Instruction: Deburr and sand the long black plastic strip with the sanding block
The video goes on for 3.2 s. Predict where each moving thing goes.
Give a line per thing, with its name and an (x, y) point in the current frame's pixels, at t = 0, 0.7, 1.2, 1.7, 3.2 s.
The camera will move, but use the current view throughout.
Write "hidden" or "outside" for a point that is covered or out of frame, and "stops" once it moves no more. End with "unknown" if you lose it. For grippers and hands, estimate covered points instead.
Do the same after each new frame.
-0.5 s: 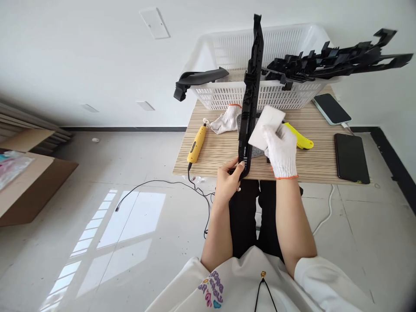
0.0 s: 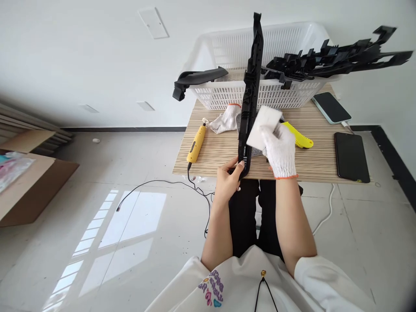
white sanding block: (264, 128) (253, 141) (256, 138) (255, 136) (255, 142)

